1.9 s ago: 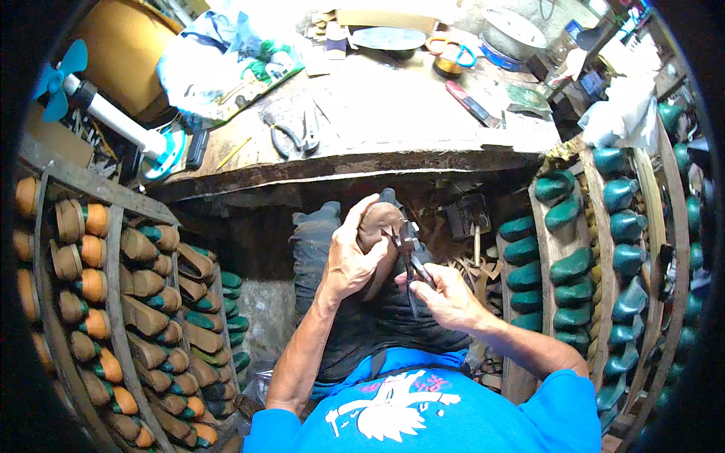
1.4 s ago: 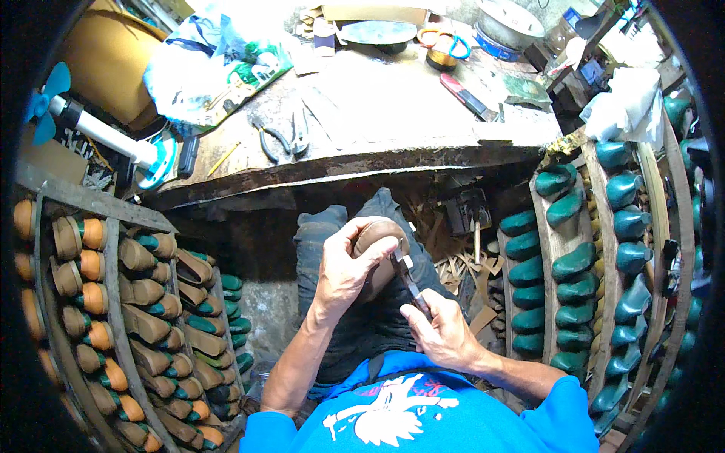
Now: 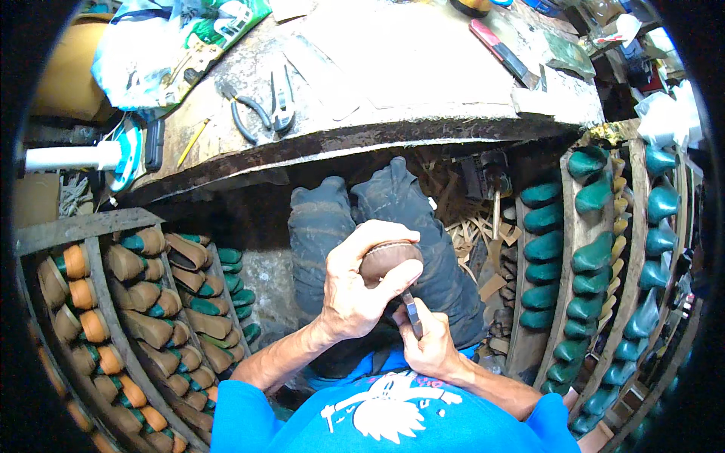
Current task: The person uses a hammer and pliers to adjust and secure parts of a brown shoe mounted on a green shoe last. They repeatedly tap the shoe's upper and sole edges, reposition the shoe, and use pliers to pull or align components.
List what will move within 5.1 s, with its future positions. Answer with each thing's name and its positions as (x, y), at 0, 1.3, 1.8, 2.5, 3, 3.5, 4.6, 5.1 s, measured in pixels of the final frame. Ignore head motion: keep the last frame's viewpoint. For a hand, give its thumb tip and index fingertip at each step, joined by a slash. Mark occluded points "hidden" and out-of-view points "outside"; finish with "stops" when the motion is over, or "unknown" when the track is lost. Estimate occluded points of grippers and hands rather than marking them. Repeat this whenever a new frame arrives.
brown shoe on green last: (389, 266) (380, 231) (375, 237) (392, 229) (389, 229) (387, 232) (385, 238) (377, 254)
steel lasting pliers: (411, 311) (433, 26) (401, 43) (423, 174) (405, 176) (438, 240) (436, 250) (448, 281)
left hand: (417, 270)/(410, 241) (395, 198)/(393, 187) (391, 203)/(390, 191) (417, 220)/(409, 201) (410, 218)/(402, 198) (407, 206)/(399, 191) (403, 219)/(395, 195) (393, 239)/(384, 209)
right hand: (399, 320)/(396, 313) (436, 63)/(441, 62) (424, 63)/(436, 53) (416, 206)/(421, 212) (403, 210)/(406, 212) (434, 278)/(441, 251) (425, 271)/(427, 250) (440, 291)/(440, 275)

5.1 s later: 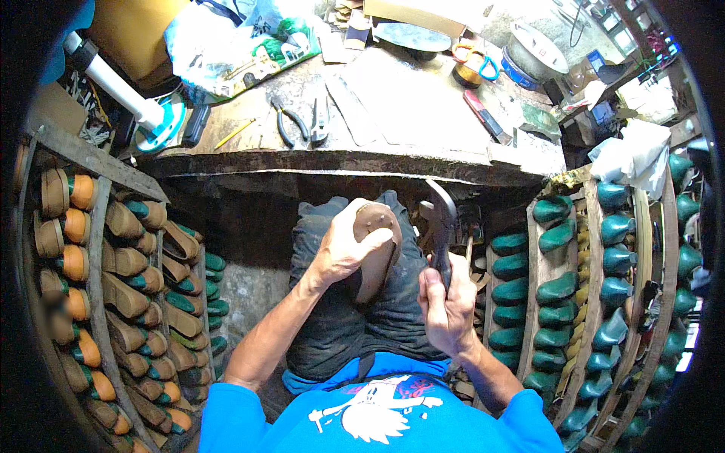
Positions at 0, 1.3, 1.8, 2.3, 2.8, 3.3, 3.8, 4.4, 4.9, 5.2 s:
brown shoe on green last: (375, 249) (383, 248) (357, 259) (378, 268) (375, 275) (366, 284) (366, 286) (371, 290) (374, 296) (335, 270)
steel lasting pliers: (439, 232) (441, 214) (478, 161) (454, 260) (474, 192) (468, 133) (468, 141) stops
left hand: (390, 236)/(384, 215) (398, 267)/(382, 219) (413, 296)/(409, 240) (399, 277)/(367, 243) (393, 256)/(367, 229) (328, 245)/(360, 239) (354, 261)/(354, 241) (353, 274)/(345, 250) (337, 260)/(333, 229) (297, 273)/(277, 219)
right hand: (427, 271)/(427, 258) (440, 244)/(442, 234) (467, 182)/(472, 179) (452, 290)/(458, 285) (467, 214)/(476, 211) (464, 144)/(479, 134) (426, 245)/(431, 229) (394, 308)/(384, 265) (396, 277)/(357, 299) (399, 261)/(377, 260)

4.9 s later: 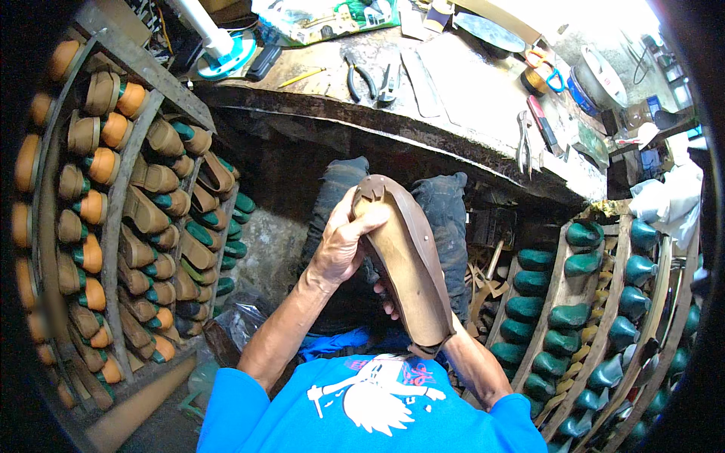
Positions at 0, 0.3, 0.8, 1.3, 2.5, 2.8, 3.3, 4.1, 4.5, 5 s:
brown shoe on green last: (404, 263) (374, 226) (365, 224) (367, 226) (353, 234) (366, 220) (380, 205) (387, 213) stops
wooden-handled cobbler's hammer: (496, 254) (496, 254) (498, 252) (510, 236) (444, 219) (449, 211) (560, 251) (535, 228) (491, 220) (515, 246)
left hand: (381, 215)/(382, 185) (339, 215)/(331, 160) (320, 250)/(329, 206) (322, 256)/(350, 232) (338, 258)/(324, 194) (355, 240)/(322, 178) (437, 240)/(465, 188) (409, 236)/(424, 194) (424, 246)/(436, 189) (428, 247)/(438, 184)
right hand: (429, 252)/(386, 263) (437, 235)/(414, 231) (486, 254)/(495, 265) (500, 256)/(497, 266) (447, 265)/(459, 273) (455, 258)/(458, 272) (541, 269)/(520, 265) (510, 245)/(506, 234) (494, 243)/(511, 238) (498, 255)/(517, 249)

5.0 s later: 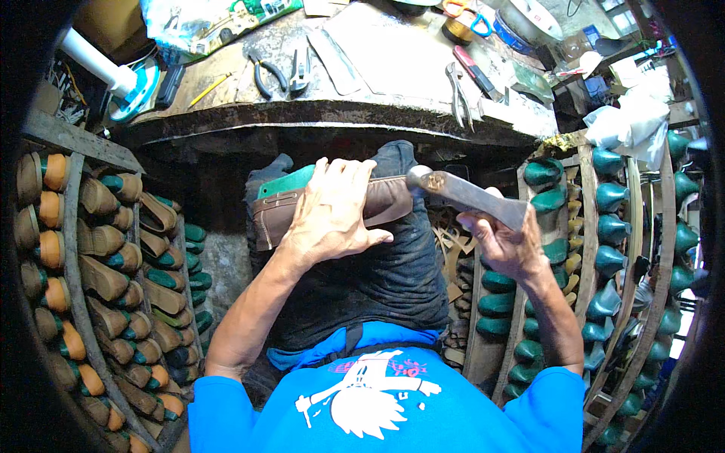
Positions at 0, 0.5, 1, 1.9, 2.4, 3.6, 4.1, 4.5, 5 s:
brown shoe on green last: (328, 207) (336, 205) (330, 203) (293, 249) (288, 231) (344, 227) (346, 238) (347, 241) (358, 235)
steel lasting pliers: (458, 94) (458, 94) (458, 94) (458, 94) (458, 94) (458, 94) (477, 101) (387, 236) (398, 234)
wooden-handled cobbler's hammer: (473, 206) (429, 169) (460, 177) (419, 211) (458, 212) hidden (455, 219) stops
left hand: (381, 230)/(373, 162) (384, 230)/(365, 147) (370, 220)/(378, 173) (291, 285)/(256, 248) (245, 293)/(233, 224) (351, 212)/(314, 196) (344, 169)/(347, 156) (341, 183)/(348, 157) (366, 209)/(365, 168)
right hand: (458, 220)/(476, 209) (435, 193)/(458, 183) (456, 203)/(466, 204) (394, 256)/(382, 237) (452, 226)/(455, 229) (438, 110)/(455, 101) (464, 117)/(459, 125) (388, 262)/(370, 267) (398, 251)/(382, 269)

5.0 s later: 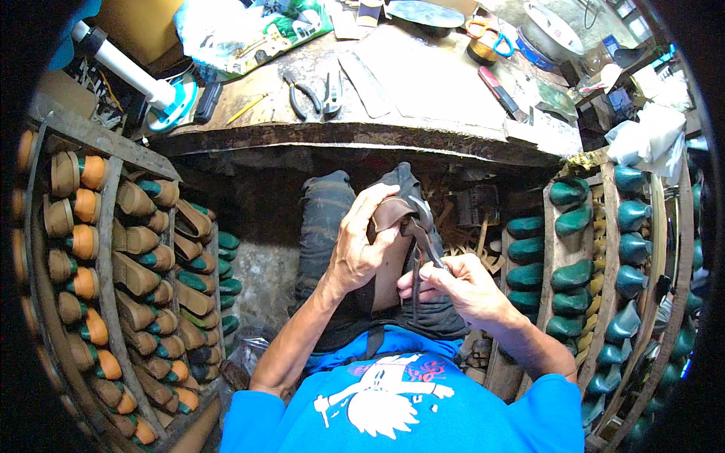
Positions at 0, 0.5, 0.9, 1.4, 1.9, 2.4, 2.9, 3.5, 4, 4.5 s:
brown shoe on green last: (385, 251) (383, 259) (379, 259) (384, 303) (376, 293) (366, 290) (373, 287) (374, 231) (379, 215) (371, 218)
steel lasting pliers: (421, 251) (407, 243) (424, 328) hidden hidden hidden hidden hidden (420, 340) (420, 340)
left hand: (393, 227)/(393, 189) (381, 233)/(387, 194) (388, 297)/(348, 190) (390, 344)/(356, 263) (402, 327)/(368, 257) (391, 311)/(355, 262) (400, 308)/(367, 263) (391, 263)/(369, 181) (386, 196)/(377, 145) (350, 135)/(381, 141)
right hand: (421, 268)/(406, 284) (400, 269)/(403, 289) (433, 342)/(447, 334) (408, 322)/(409, 275) (398, 234)/(360, 234) (377, 218)/(350, 251) (382, 220)/(359, 251) (383, 174)/(365, 193) (418, 156)/(404, 146) (375, 139)/(381, 146)

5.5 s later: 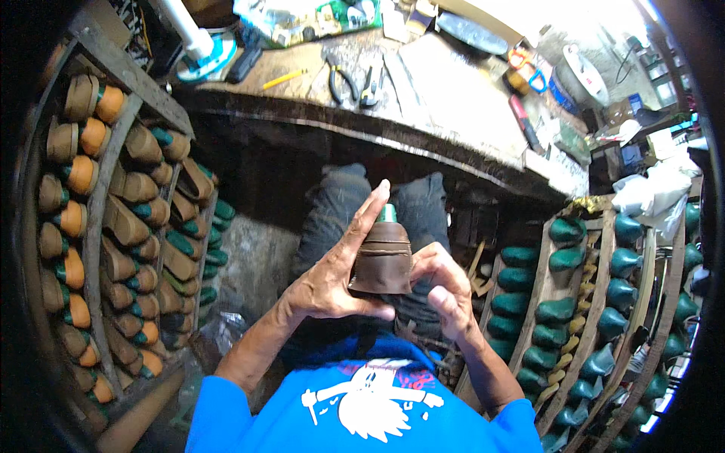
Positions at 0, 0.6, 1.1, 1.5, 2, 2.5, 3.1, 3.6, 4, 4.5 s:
brown shoe on green last: (383, 251) (393, 281) (401, 274) (400, 268) (400, 270) (387, 286) (389, 287) (397, 270) (407, 257) (402, 264)
left hand: (393, 314)/(385, 190) (405, 323)/(395, 222) (393, 304)/(411, 246) (385, 296)/(414, 242) (387, 298)/(411, 247) (383, 324)/(358, 244) (394, 351)/(383, 250) (412, 309)/(411, 226) (406, 300)/(418, 231) (402, 316)/(414, 249)
right hand: (423, 297)/(412, 278) (414, 320)/(418, 303) (404, 295)/(428, 249) (403, 291)/(421, 238) (400, 292)/(423, 249) (386, 312)/(418, 290) (403, 325)/(406, 312) (408, 316)/(419, 297) (423, 334)/(388, 293) (418, 348)/(370, 316)

